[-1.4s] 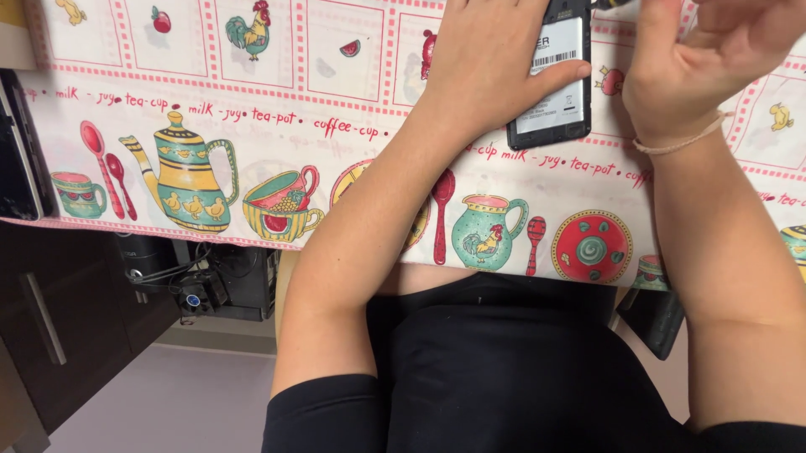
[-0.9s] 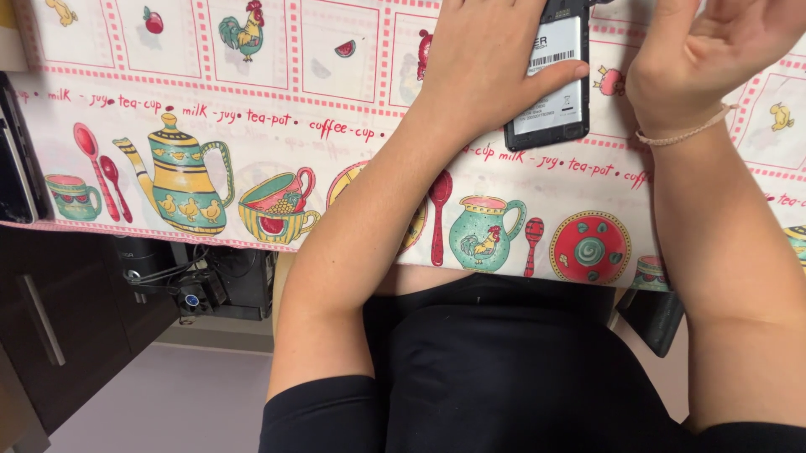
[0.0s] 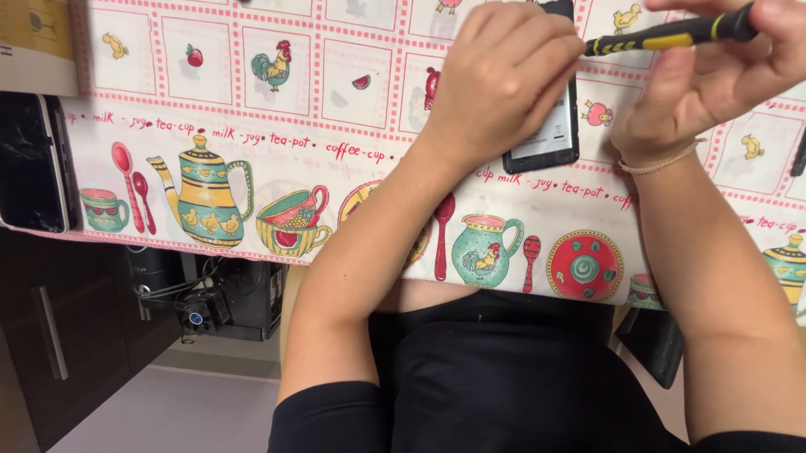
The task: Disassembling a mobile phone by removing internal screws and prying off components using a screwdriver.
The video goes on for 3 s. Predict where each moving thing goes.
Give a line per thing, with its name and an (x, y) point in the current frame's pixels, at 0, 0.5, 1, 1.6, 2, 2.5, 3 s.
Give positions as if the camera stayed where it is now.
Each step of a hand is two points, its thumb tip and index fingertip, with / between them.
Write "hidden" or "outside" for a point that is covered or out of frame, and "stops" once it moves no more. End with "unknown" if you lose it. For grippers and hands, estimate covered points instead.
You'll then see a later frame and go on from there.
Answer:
black and yellow screwdriver: (671, 35) (663, 26) (665, 5) (674, 19) (676, 12) (675, 1) (674, 22)
left hand: (576, 56)/(572, 47) outside/(499, 3) outside (543, 11)/outside (575, 87)/(569, 52) (575, 90)/(561, 56) (576, 89)/(561, 57)
right hand: (671, 40)/(767, 8) (653, 31)/outside (672, 9)/outside (656, 19)/outside (652, 18)/outside (661, 9)/outside (662, 29)/outside

